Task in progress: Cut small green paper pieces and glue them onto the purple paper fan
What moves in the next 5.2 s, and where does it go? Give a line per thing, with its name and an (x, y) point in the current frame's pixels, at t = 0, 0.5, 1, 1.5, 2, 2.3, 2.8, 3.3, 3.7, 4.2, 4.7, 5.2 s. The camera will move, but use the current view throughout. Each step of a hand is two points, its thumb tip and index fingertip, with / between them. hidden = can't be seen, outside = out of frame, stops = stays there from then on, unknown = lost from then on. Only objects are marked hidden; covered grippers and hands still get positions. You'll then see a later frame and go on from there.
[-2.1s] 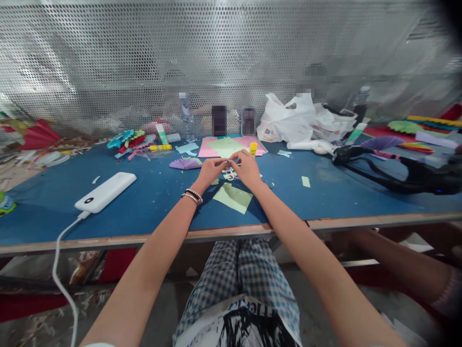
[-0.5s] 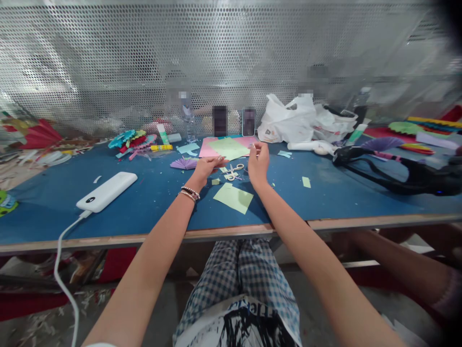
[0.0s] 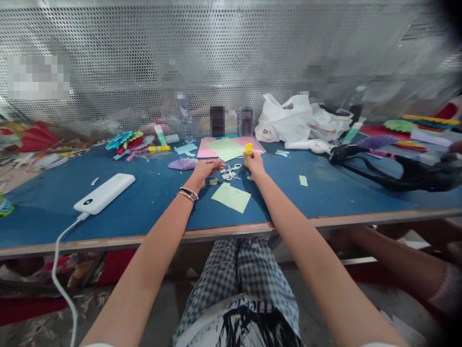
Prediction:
yellow glue stick: (248, 150) (257, 145) (248, 148) (236, 150) (234, 156) (233, 155) (234, 154) (237, 152) (238, 151) (235, 152) stops
right hand: (245, 150)/(246, 152) (252, 146)/(254, 144) unknown

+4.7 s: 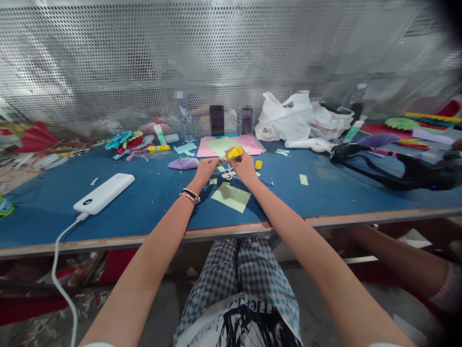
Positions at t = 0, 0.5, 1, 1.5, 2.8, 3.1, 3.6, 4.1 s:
yellow glue stick: (234, 153) (234, 153) (234, 153) (235, 153) (263, 150) stops
right hand: (227, 158)/(228, 153) (228, 157)/(228, 152) (228, 158)/(228, 153) (227, 158)/(228, 153) (257, 151)/(265, 147) (241, 152)/(241, 146) (229, 159)/(227, 157) (230, 159)/(227, 159)

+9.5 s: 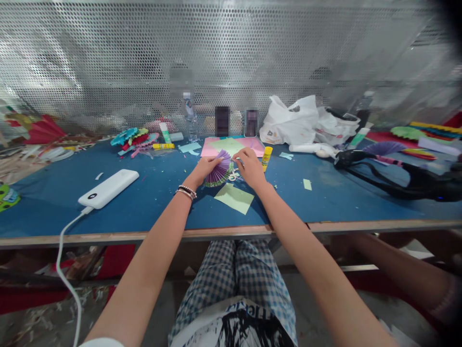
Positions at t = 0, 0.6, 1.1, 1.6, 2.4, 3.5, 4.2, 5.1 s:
left hand: (224, 158)/(225, 164) (224, 159)/(227, 162) (224, 158)/(227, 161) (224, 158)/(226, 160) (223, 157)/(226, 159) (222, 157)/(222, 152) (225, 159)/(227, 154) (221, 155)/(222, 152)

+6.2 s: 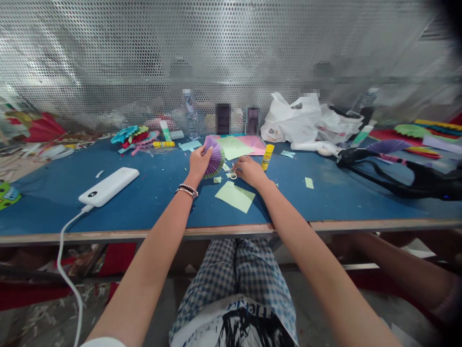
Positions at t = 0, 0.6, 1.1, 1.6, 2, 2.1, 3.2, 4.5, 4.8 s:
purple pleated paper fan: (213, 157) (214, 159) (214, 161) (217, 163) (221, 165) (221, 165) (221, 165) (217, 150) (228, 150)
left hand: (212, 148)/(213, 146) (214, 150)/(214, 149) (215, 151)/(215, 150) (218, 155)/(217, 152) (223, 160)/(224, 156) (223, 159)/(224, 156) (222, 157)/(223, 155) (212, 145)/(218, 145) (226, 151)/(229, 151)
right hand: (237, 170)/(234, 171) (237, 170)/(235, 171) (236, 168)/(236, 169) (238, 158)/(237, 160) (236, 159)/(235, 161) (236, 160)/(234, 161) (233, 161)/(231, 161) (223, 163)/(231, 151) (234, 158)/(239, 142)

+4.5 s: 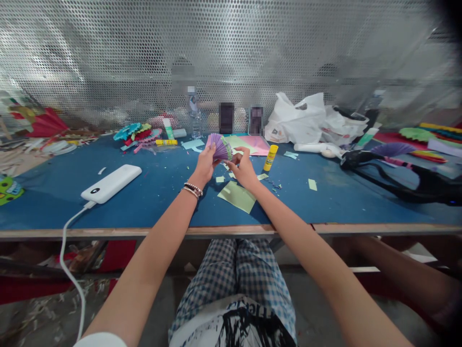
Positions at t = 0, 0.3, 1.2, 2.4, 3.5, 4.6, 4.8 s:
purple pleated paper fan: (220, 149) (232, 149) (234, 153) (233, 161) (203, 160) (196, 162) (196, 162)
small green paper piece: (220, 179) (220, 179) (220, 179) (220, 179) (220, 179) (228, 162) (231, 158)
left hand: (215, 144)/(221, 145) (229, 150)/(233, 150) (231, 155)/(234, 155) (233, 157)/(230, 169) (207, 160)/(201, 159) (229, 158)/(233, 166) (230, 158)/(236, 156)
right hand: (226, 162)/(234, 150) (238, 157)/(242, 141) (240, 158)/(235, 144) (237, 162)/(236, 160) (224, 181)/(222, 180) (234, 164)/(231, 164) (235, 162)/(233, 161)

